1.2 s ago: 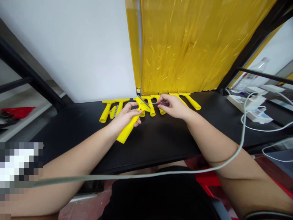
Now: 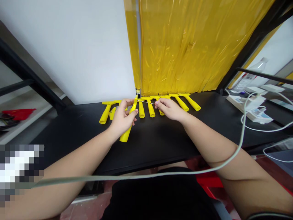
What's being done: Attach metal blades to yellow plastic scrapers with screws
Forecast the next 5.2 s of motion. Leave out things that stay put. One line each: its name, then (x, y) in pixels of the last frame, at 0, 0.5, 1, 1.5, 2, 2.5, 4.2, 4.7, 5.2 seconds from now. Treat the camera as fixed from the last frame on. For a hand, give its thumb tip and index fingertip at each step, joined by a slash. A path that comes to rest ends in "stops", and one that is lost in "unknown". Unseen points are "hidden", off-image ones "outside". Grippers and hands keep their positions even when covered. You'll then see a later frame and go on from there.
yellow plastic scraper: (130, 117) (130, 117) (131, 117) (130, 117) (130, 115) (120, 109) (133, 107) stops
small screwdriver: (154, 104) (155, 105) (155, 105) (154, 104) (153, 104) (154, 101) (144, 117) (143, 116) (149, 110)
left hand: (139, 111)/(135, 102) (139, 113)/(136, 103) (140, 113)/(135, 105) (139, 112)/(134, 106) (139, 110)/(133, 104) (125, 101)/(118, 96) (136, 108)/(136, 101) (128, 104)/(130, 101) (125, 109)/(119, 104)
right hand: (154, 103)/(157, 109) (155, 100)/(158, 110) (154, 100)/(158, 111) (154, 102)/(158, 110) (151, 102)/(161, 109) (154, 104)/(154, 108) (143, 117)/(139, 114) (144, 118)/(139, 113) (148, 114)/(145, 108)

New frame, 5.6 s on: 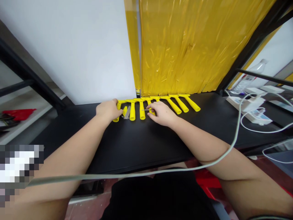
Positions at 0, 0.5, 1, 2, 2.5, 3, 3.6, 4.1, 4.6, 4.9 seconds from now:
yellow plastic scraper: (119, 109) (126, 96) (157, 106) (165, 102) (167, 101) (165, 104) (154, 111) (165, 108) (168, 108) (162, 110)
metal blade: (128, 112) hidden hidden (128, 116) (137, 132) (157, 131) (151, 132) stops
yellow plastic clamp plate: (125, 111) hidden hidden (125, 115) (136, 129) (158, 128) (155, 129) stops
left hand: (122, 111)/(117, 104) (126, 100)/(124, 93) (137, 106)/(140, 105) (128, 124)/(130, 121) (128, 143)/(136, 138) (148, 134)/(157, 136) (151, 112)/(150, 112) unknown
right hand: (149, 114)/(147, 110) (147, 110)/(147, 109) (150, 101)/(152, 106) (158, 97)/(159, 102) (159, 95)/(161, 101) (157, 100)/(161, 104) (147, 118)/(153, 110) (156, 110)/(163, 105) (158, 109)/(165, 105) (154, 108)/(160, 109)

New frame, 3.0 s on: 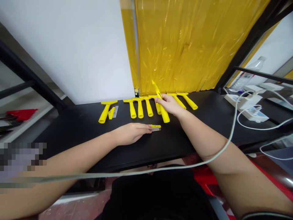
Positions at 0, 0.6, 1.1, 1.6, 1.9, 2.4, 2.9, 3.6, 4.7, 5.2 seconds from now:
small screwdriver: hidden hidden hidden hidden hidden (162, 116) hidden hidden (166, 121) (166, 121)
yellow plastic scraper: (161, 103) (149, 110) (160, 105) (163, 106) (156, 107) (137, 106) (138, 107) (137, 107) (140, 111) (141, 111)
metal blade: (154, 130) (149, 130) (149, 130) (149, 130) (149, 130) (149, 130) (149, 130) (145, 130) (157, 109) (155, 108)
left hand: (145, 133)/(154, 134) (148, 111)/(148, 111) unknown
right hand: (154, 99)/(159, 103) (144, 117)/(151, 109) (154, 109)/(160, 104) (156, 108)/(162, 104) (150, 107)/(157, 108) (162, 121)/(166, 118) (162, 126)/(161, 122) (154, 128)/(153, 128) (156, 112)/(157, 108) (154, 113)/(157, 102)

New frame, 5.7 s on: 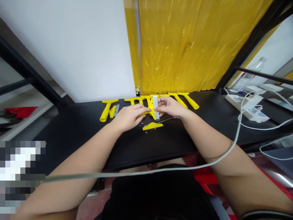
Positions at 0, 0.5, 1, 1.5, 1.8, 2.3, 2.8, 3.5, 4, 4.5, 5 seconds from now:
yellow plastic scraper: (144, 111) (144, 113) (138, 108) (138, 108) (137, 108) (139, 109) (141, 111) stops
metal blade: (156, 108) (155, 110) (149, 104) (147, 104) (147, 104) (149, 106) (150, 107) (151, 109) (152, 109) stops
yellow plastic clamp plate: (152, 126) (152, 126) (152, 126) (150, 125) (152, 123) (160, 103) (152, 105) (151, 106) (150, 107) stops
left hand: (144, 115)/(150, 112) (145, 116)/(154, 108) (141, 111)/(147, 103) (139, 111)/(145, 103) (139, 110)/(145, 102) (140, 112)/(146, 104) (143, 114)/(149, 106) (143, 114)/(147, 106) (143, 114)/(146, 105) (144, 114)/(148, 109) (145, 115)/(147, 111)
right hand: (153, 113)/(156, 108) (152, 115)/(155, 109) (155, 117)/(155, 117) (155, 125)/(155, 124) (157, 122)/(156, 121) (160, 102)/(165, 100) (154, 108)/(155, 104) (154, 108)/(154, 100) (152, 110)/(153, 102) (151, 110)/(151, 105) (150, 110)/(152, 105)

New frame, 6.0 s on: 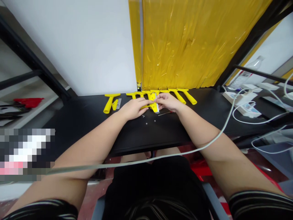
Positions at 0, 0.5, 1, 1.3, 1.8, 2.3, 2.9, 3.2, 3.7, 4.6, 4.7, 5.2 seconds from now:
yellow plastic scraper: (145, 106) (145, 106) (145, 105) (145, 104) (140, 101) (142, 102) (142, 101) (137, 98) (138, 99) (145, 105) (145, 105) (131, 95)
metal blade: (157, 103) (156, 104) (157, 103) (156, 102) (151, 98) (152, 98) (153, 96) (147, 93) (149, 96) (157, 104) (157, 104) (141, 88)
yellow plastic clamp plate: (154, 103) (154, 103) (154, 103) (153, 102) (148, 99) (150, 99) (150, 97) (144, 94) (147, 97) (155, 105) (155, 105) (139, 90)
small metal nut: (155, 121) (155, 121) (155, 121) (155, 121) (154, 120) (152, 105) hidden hidden hidden hidden hidden hidden
left hand: (148, 108)/(152, 104) (147, 108)/(150, 107) (147, 108)/(151, 105) (147, 107)/(153, 105) (141, 103)/(146, 100) (143, 105)/(148, 103) (144, 103)/(149, 101) (139, 100)/(144, 97) (141, 102)/(145, 100) (148, 108)/(152, 107) (147, 108)/(152, 107) (134, 97)/(137, 92)
right hand: (151, 101)/(156, 102) (151, 102)/(155, 102) (151, 102)/(156, 102) (151, 99)/(155, 101) (157, 121)/(154, 122) (153, 106)/(153, 105) (150, 101)/(157, 96) (152, 119)/(150, 118) (150, 123)/(149, 125) (152, 99)/(159, 93) (151, 97)/(158, 93) (147, 116)/(143, 115)

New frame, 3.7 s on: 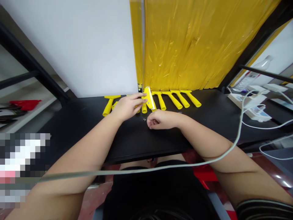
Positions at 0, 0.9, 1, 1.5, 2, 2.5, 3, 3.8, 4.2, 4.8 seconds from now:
small screwdriver: (172, 116) (172, 116) (172, 116) (172, 116) (172, 116) (172, 116) (172, 116) (172, 116) (173, 115) (163, 101)
yellow plastic scraper: (140, 102) (147, 108) (147, 108) (132, 98) (135, 99) (136, 106) (138, 109) (141, 112) (138, 109) (137, 108)
metal blade: (151, 98) (160, 107) (160, 107) (142, 90) (146, 91) (144, 87) (148, 90) (153, 94) (147, 93) (144, 88)
yellow plastic clamp plate: (148, 99) (157, 108) (157, 108) (140, 92) (145, 94) hidden hidden hidden hidden hidden
small metal screw: (145, 119) (145, 119) (145, 119) (145, 119) (151, 112) (156, 104) (156, 98) hidden hidden hidden
left hand: (142, 105)/(147, 102) (149, 111)/(154, 110) (149, 111)/(154, 110) (135, 99)/(139, 95) (140, 102)/(144, 98) (141, 98)/(137, 93) (146, 101)/(143, 96) (149, 105)/(144, 100) (144, 102)/(140, 96) (143, 100)/(137, 95)
right hand: (152, 127)/(151, 129) (154, 101)/(162, 96) (153, 100)/(161, 95) (149, 120)/(145, 119) (154, 122)/(151, 125) (158, 107)/(157, 106) (156, 100)/(157, 99) (155, 106)/(160, 99) (178, 118)/(175, 114) (163, 105)/(165, 104)

